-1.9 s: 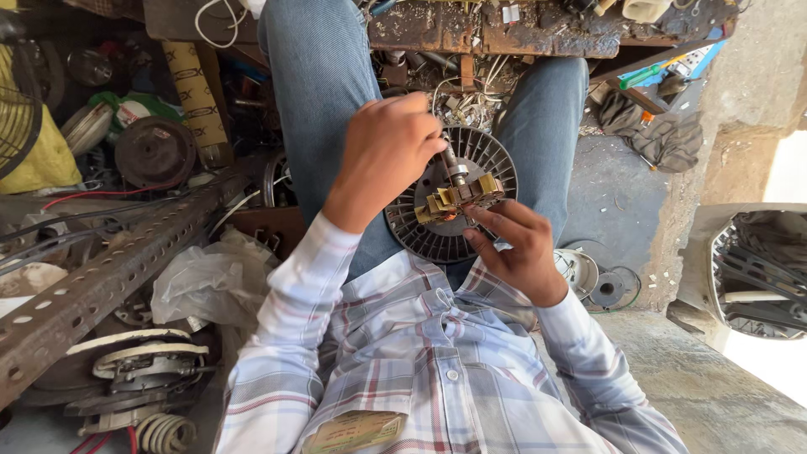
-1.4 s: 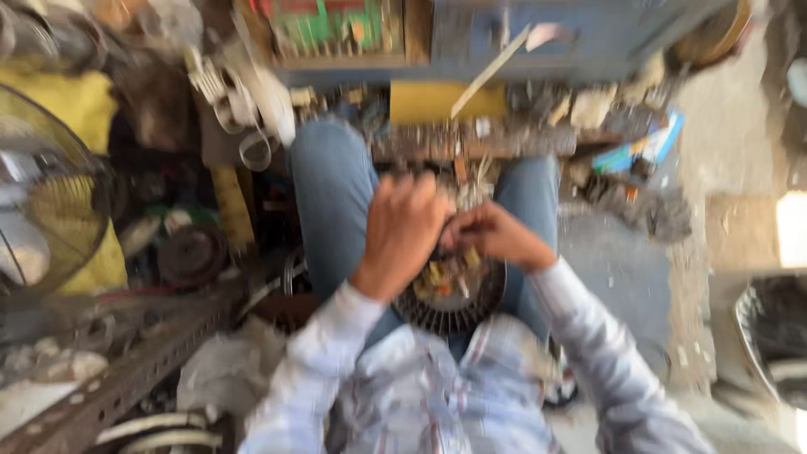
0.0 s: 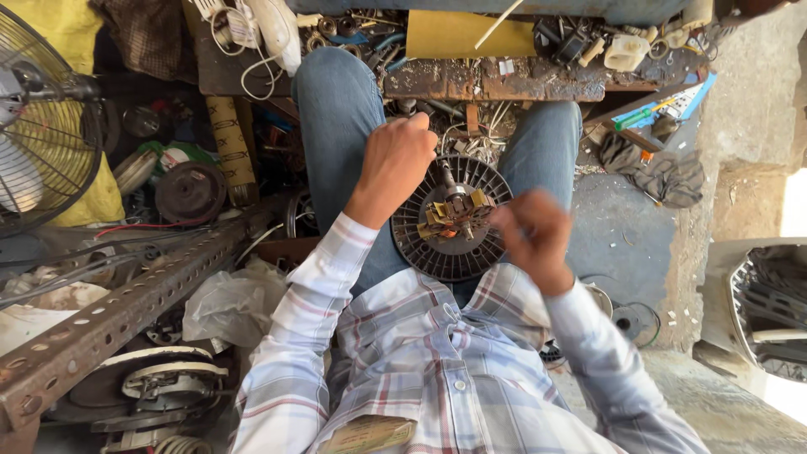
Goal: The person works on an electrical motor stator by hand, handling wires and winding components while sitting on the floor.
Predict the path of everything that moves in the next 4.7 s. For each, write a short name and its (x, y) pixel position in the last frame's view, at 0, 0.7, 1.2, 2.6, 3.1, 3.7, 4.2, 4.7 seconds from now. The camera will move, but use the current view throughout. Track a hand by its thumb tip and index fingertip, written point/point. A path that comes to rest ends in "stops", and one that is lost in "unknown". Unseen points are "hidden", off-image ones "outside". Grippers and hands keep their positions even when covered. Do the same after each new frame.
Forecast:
thin copper winding wire: (436, 156) (463, 220) (473, 204) (443, 158) (446, 159) (457, 206) (468, 249) (447, 224)
left hand: (436, 147)/(420, 153) (472, 249)/(473, 236) (485, 224)/(484, 216) (436, 148)/(417, 156) (428, 146)/(422, 153) (451, 147)/(440, 154) (473, 281)/(464, 289) (437, 226)/(430, 221)
right hand: (490, 206)/(502, 217) (473, 194)/(465, 188) (463, 178)/(460, 173) (481, 206)/(486, 192) (453, 227)/(449, 201) (459, 178)/(456, 175) (473, 178)/(468, 170) (469, 252)/(470, 231)

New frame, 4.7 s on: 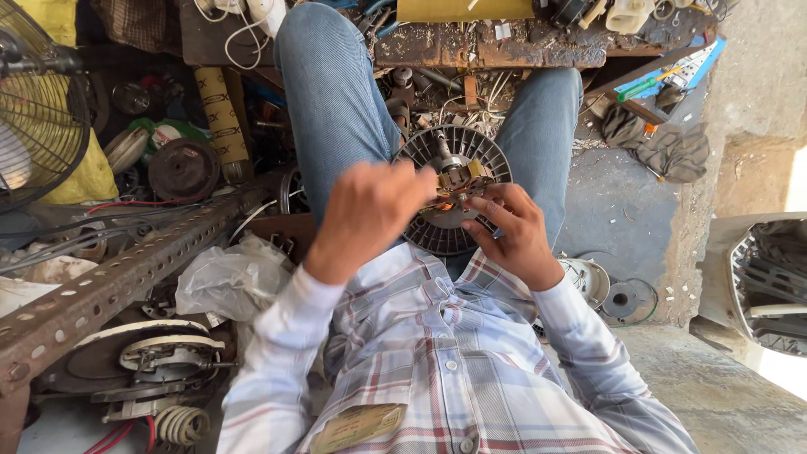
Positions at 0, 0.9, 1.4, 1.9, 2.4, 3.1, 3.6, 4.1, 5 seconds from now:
motor stator with steel shaft: (455, 178) (470, 168) (457, 177) (457, 178) (455, 172) (455, 175) (467, 171) (450, 174) (450, 174)
thin copper winding wire: (441, 193) (444, 204) (445, 210) (452, 119) (465, 207) (441, 150) (446, 186) (450, 220) (440, 105)
left hand: (431, 194)/(423, 189) (479, 180)/(462, 184) (443, 237)/(426, 236) (449, 104)/(432, 102) (465, 233)/(464, 235) (437, 141)/(420, 144) (461, 118)/(459, 127) (448, 253)/(446, 242) (442, 84)/(424, 89)
right hand: (464, 223)/(466, 200) (465, 150)/(463, 145) (464, 221)/(459, 199) (491, 135)/(504, 145) (480, 149)/(468, 144) (460, 226)/(463, 197) (462, 144)/(452, 134) (477, 194)/(476, 193) (483, 127)/(488, 131)

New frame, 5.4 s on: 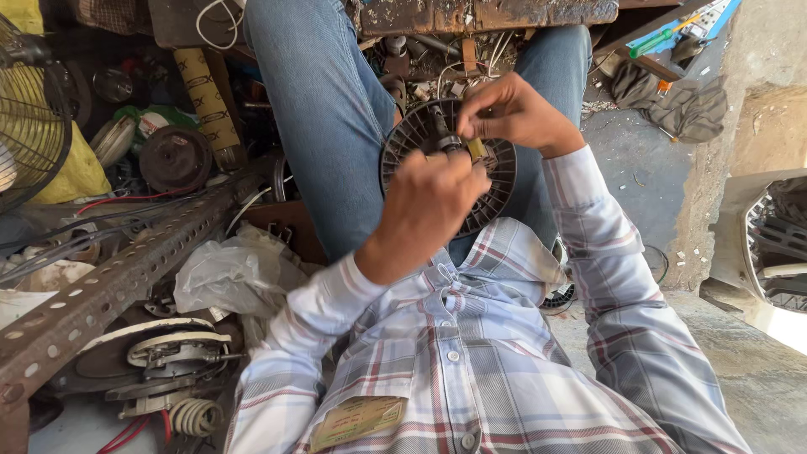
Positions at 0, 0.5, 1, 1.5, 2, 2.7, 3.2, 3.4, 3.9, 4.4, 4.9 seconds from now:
thin copper winding wire: (467, 145) (448, 211) (430, 107) (438, 159) (447, 212) (450, 93) (465, 198) (348, 185) (434, 114) (450, 175) (466, 236)
left hand: (487, 186)/(473, 184) (447, 246)/(435, 236) (428, 96)/(405, 97) (475, 149)/(460, 164) (441, 242)/(425, 241) (443, 54)/(433, 66) (465, 234)/(462, 234) (441, 237)/(445, 226) (435, 103)/(413, 105) (469, 160)/(460, 171) (457, 282)/(464, 281)
right hand: (467, 130)/(460, 127) (472, 195)/(464, 181) (473, 187)/(496, 191) (469, 133)/(461, 128) (474, 198)/(463, 184) (458, 126)/(463, 124) (475, 128)/(471, 122) (476, 180)/(469, 173) (468, 193)/(480, 181) (459, 130)/(453, 124) (476, 175)/(475, 170)

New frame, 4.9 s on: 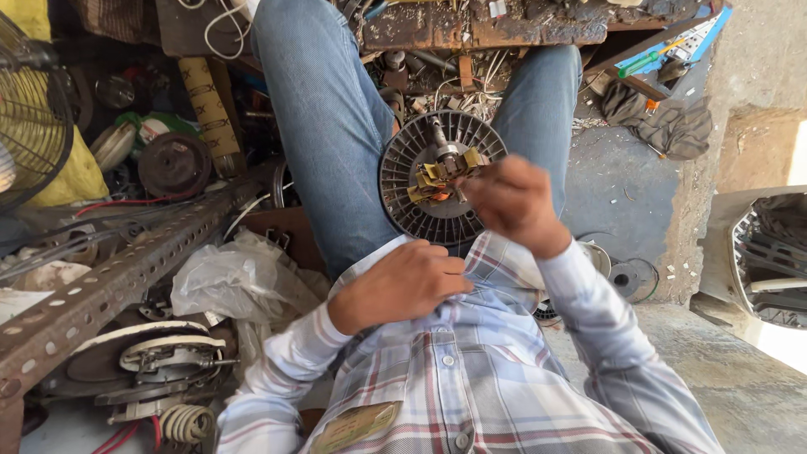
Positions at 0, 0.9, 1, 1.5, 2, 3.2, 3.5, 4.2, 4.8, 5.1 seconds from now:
thin copper winding wire: (464, 246) (459, 224) (458, 221) (455, 209) (434, 149) (453, 214) (437, 169) (440, 190) (442, 207) (436, 143)
left hand: (454, 291)/(462, 290) (449, 78)/(436, 89) (461, 104)/(447, 114) (447, 243)/(447, 232) (434, 142)/(416, 140) (450, 236)/(446, 232) (435, 164)/(419, 165) (469, 119)/(461, 125) (434, 231)/(417, 229) (431, 132)/(415, 129)
right hand: (475, 186)/(473, 181) (448, 147)/(446, 140) (444, 149)/(441, 141) (485, 136)/(486, 136) (458, 216)/(459, 189) (472, 188)/(462, 184) (455, 216)/(456, 190) (459, 137)/(448, 128) (459, 211)/(455, 189) (458, 217)/(460, 193)

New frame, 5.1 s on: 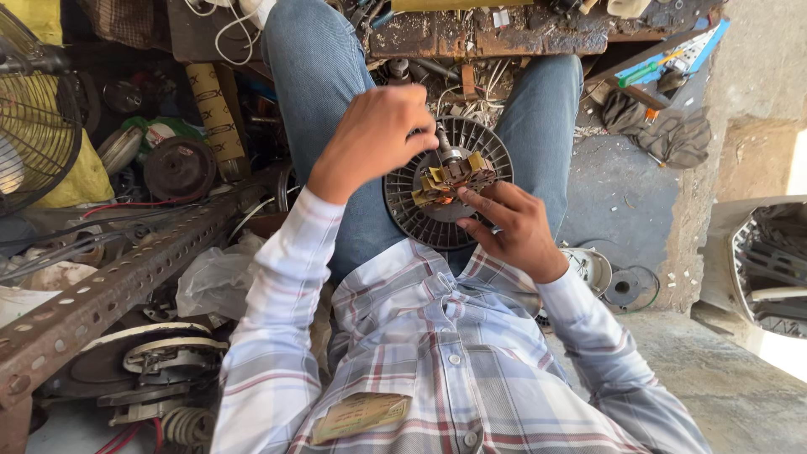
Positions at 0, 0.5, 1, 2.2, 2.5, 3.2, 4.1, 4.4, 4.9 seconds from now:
thin copper winding wire: (440, 149) (399, 161) (356, 173) (464, 211) (452, 209) (452, 136) (441, 162) (442, 118) (451, 118)
left hand: (435, 139)/(420, 136) (468, 146)/(463, 154) (444, 246)/(439, 240) (465, 240)/(454, 243) (444, 230)/(427, 232) (463, 91)/(449, 100) (439, 159)/(420, 163) (441, 100)/(428, 102) (447, 70)/(439, 83)
right hand: (463, 222)/(464, 198) (461, 144)/(453, 137) (469, 209)/(463, 196) (481, 140)/(476, 132) (469, 221)/(466, 200) (450, 146)/(443, 141) (464, 214)/(462, 190) (493, 146)/(516, 157) (458, 127)/(446, 122)

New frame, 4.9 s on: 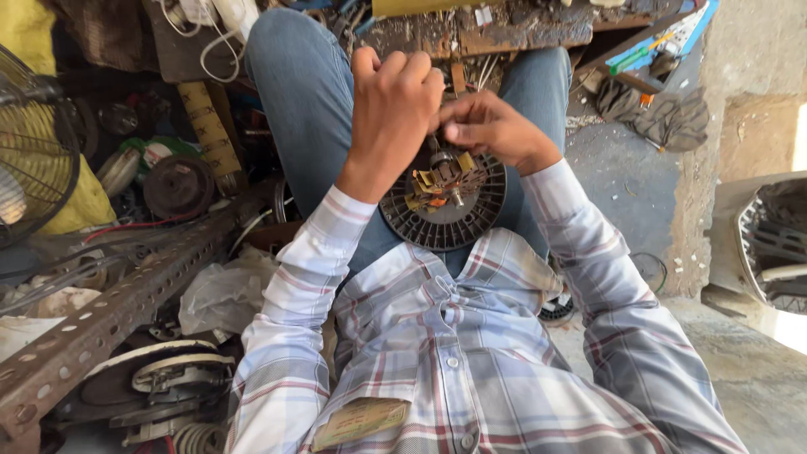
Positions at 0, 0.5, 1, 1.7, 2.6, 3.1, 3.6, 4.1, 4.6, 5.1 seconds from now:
motor stator with steel shaft: (445, 174) (444, 169) (446, 170) (444, 177) (447, 169) (445, 166) (425, 178) (434, 183) (453, 226) (442, 228)
thin copper winding wire: (439, 126) (456, 172) (443, 214) (438, 116) (441, 214) (416, 120) (421, 130) (427, 142) (433, 154) (459, 244)
left hand: (431, 79)/(424, 93) (470, 207)/(462, 213) (438, 237)/(426, 239) (431, 78)/(423, 93) (433, 232)/(421, 238) (409, 105)/(396, 114) (393, 100)/(387, 112) (389, 91)/(383, 106) (425, 118)/(419, 122) (487, 296)/(474, 293)
right hand: (447, 134)/(435, 130) (460, 152)/(452, 148) (464, 212)/(461, 197) (458, 136)/(466, 137) (460, 210)/(456, 193) (450, 208)/(451, 179) (457, 178)/(453, 171) (460, 192)/(462, 183) (443, 184)/(437, 180) (455, 206)/(444, 202)

